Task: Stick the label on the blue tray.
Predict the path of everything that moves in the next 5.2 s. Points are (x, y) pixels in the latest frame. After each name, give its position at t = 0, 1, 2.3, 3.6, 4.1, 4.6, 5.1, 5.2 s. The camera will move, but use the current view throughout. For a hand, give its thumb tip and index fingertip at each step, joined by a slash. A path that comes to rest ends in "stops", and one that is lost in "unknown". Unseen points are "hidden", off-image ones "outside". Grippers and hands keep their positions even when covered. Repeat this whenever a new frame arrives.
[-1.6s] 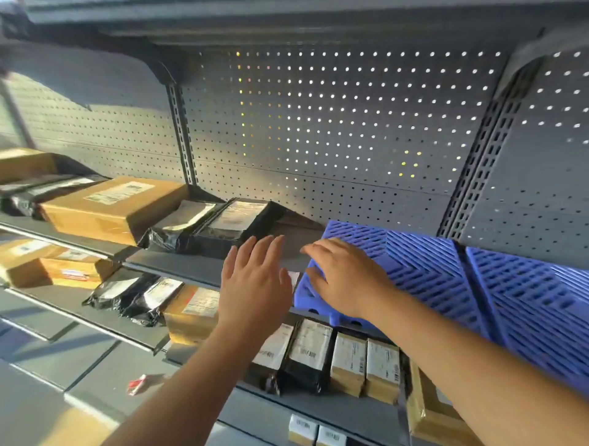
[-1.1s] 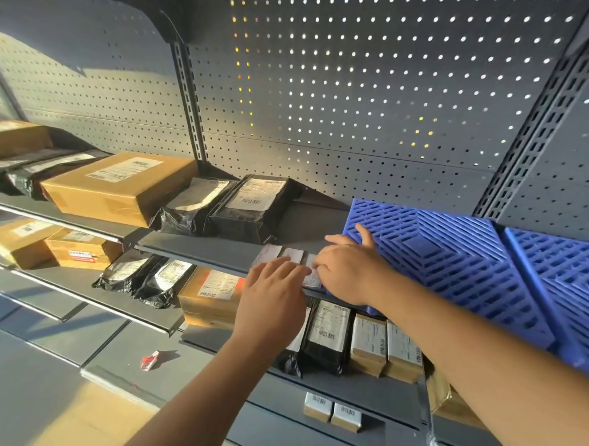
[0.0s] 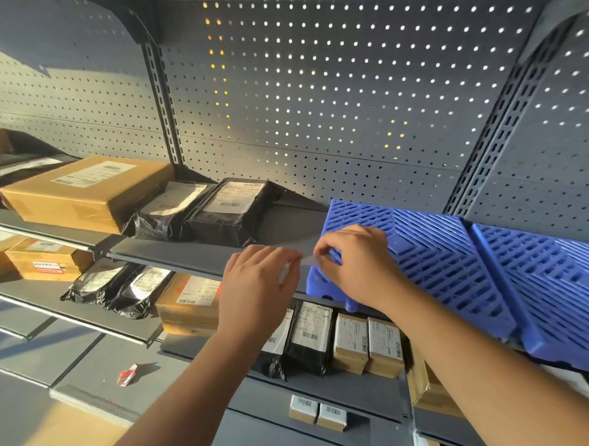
white paper label: (306, 261) outside outside outside stops
left hand: (292, 262)/(295, 259) outside outside outside (447, 281)/(436, 266) (290, 272)/(287, 262) (267, 284)/(267, 268) (267, 286)/(269, 271)
right hand: (321, 258)/(316, 260) outside outside outside (482, 285)/(473, 257) (325, 271)/(316, 251) (284, 259)/(266, 250) (284, 261)/(266, 252)

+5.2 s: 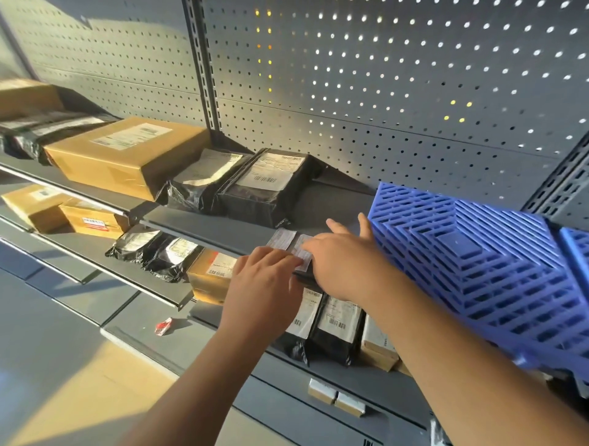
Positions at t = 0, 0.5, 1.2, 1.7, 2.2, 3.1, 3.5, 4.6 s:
white paper label: (301, 250) (304, 261) (371, 259) (575, 296) outside outside stops
left hand: (299, 276)/(302, 259) (297, 279)/(302, 275) (344, 261)/(352, 256) (534, 294)/(552, 286) outside outside outside (476, 310)/(475, 297)
right hand: (321, 251)/(301, 238) (308, 264)/(301, 256) (385, 261)/(384, 269) outside outside outside outside (528, 314)/(513, 297)

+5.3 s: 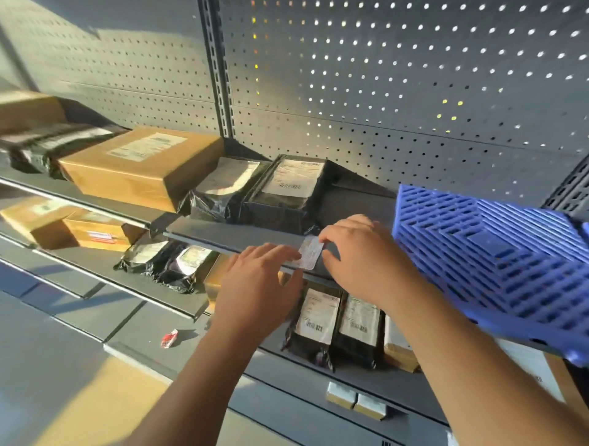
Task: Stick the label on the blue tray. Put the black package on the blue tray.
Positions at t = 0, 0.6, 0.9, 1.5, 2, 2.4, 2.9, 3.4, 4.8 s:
white paper label: (307, 252) (310, 256) (309, 263) (378, 252) (509, 290) (519, 306) stops
left hand: (300, 270)/(300, 255) (298, 283)/(301, 267) (296, 271)/(297, 266) (357, 248)/(364, 242) (485, 284)/(489, 281) (493, 303)/(497, 301) (507, 309)/(494, 303) (536, 348)/(534, 335) outside
right hand: (327, 243)/(319, 236) (323, 257)/(310, 257) (315, 266)/(310, 263) (409, 255)/(407, 259) (561, 305)/(560, 306) (577, 334)/(568, 331) (567, 334)/(559, 333) outside unknown

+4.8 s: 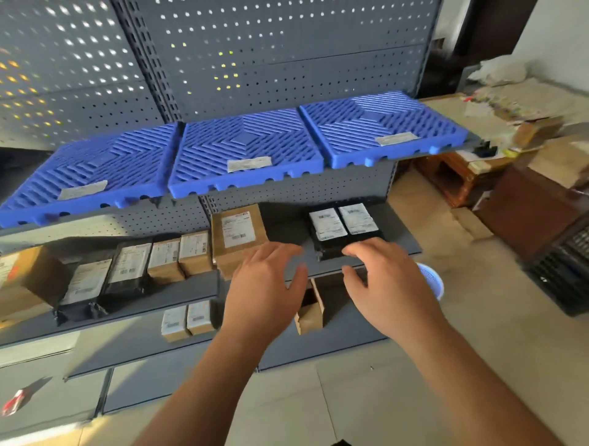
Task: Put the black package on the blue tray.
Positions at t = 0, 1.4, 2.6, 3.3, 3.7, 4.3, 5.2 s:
black package with white shipping label: (328, 230) (328, 230) (328, 230) (341, 247) (359, 242) (431, 238) (379, 88)
black package with white shipping label: (360, 223) (360, 223) (364, 223) (384, 236) (410, 229) (510, 217) (470, 68)
left hand: (300, 264)/(300, 249) (357, 234)/(343, 225) (348, 244)/(334, 229) (366, 258)/(344, 244) (388, 255)/(360, 236) (477, 266)/(432, 229) (405, 120)/(373, 83)
right hand: (349, 269)/(347, 252) (372, 227)/(371, 220) (353, 240)/(360, 224) (373, 250)/(381, 233) (402, 246)/(404, 224) (506, 248)/(496, 205) (454, 95)/(468, 52)

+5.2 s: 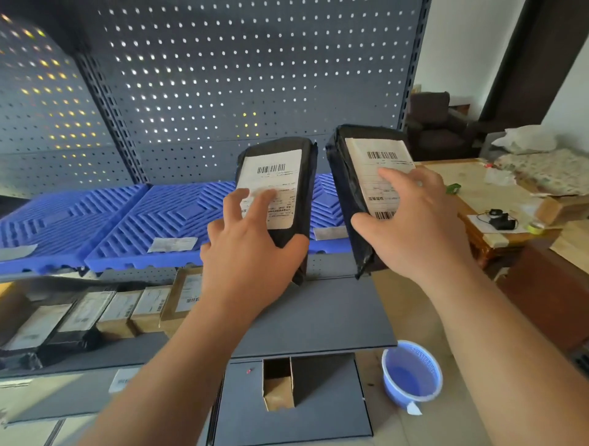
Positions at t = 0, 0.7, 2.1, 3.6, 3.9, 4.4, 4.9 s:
black package with white shipping label: (273, 198) (295, 175) (295, 183) stops
black package with white shipping label: (375, 187) (355, 169) (365, 181) stops
left hand: (299, 235)/(274, 190) (319, 186)/(296, 164) (277, 188)/(256, 178) outside outside outside outside
right hand: (358, 212)/(384, 166) (336, 180)/(354, 166) (292, 179)/(299, 169) outside outside outside (3, 335)/(29, 326)

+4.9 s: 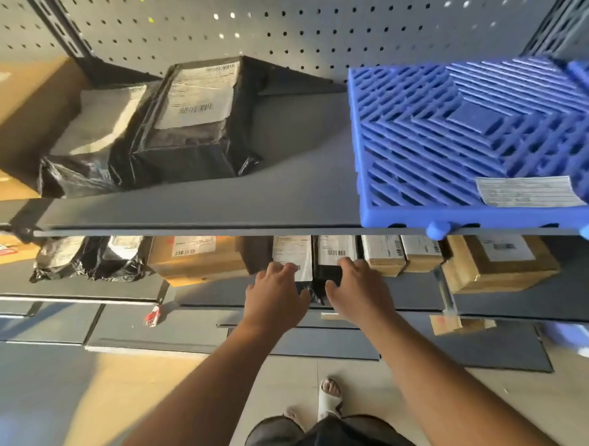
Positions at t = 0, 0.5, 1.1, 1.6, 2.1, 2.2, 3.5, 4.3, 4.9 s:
black package with crinkled end: (292, 261) (292, 261) (285, 248) (284, 266) (279, 298) (276, 305) outside hidden hidden
black package with crinkled end: (336, 258) (336, 258) (331, 245) (334, 266) (341, 298) (340, 303) outside hidden hidden
left hand: (309, 287)/(295, 264) (318, 281)/(301, 256) (306, 267)/(293, 237) (305, 292)/(293, 256) (304, 319)/(287, 282) (302, 326)/(284, 288) outside unknown
right hand: (331, 281)/(340, 268) (316, 260)/(330, 245) (309, 256)/(330, 230) (311, 288)/(332, 257) (315, 316)/(338, 284) (314, 322)/(338, 292) outside unknown

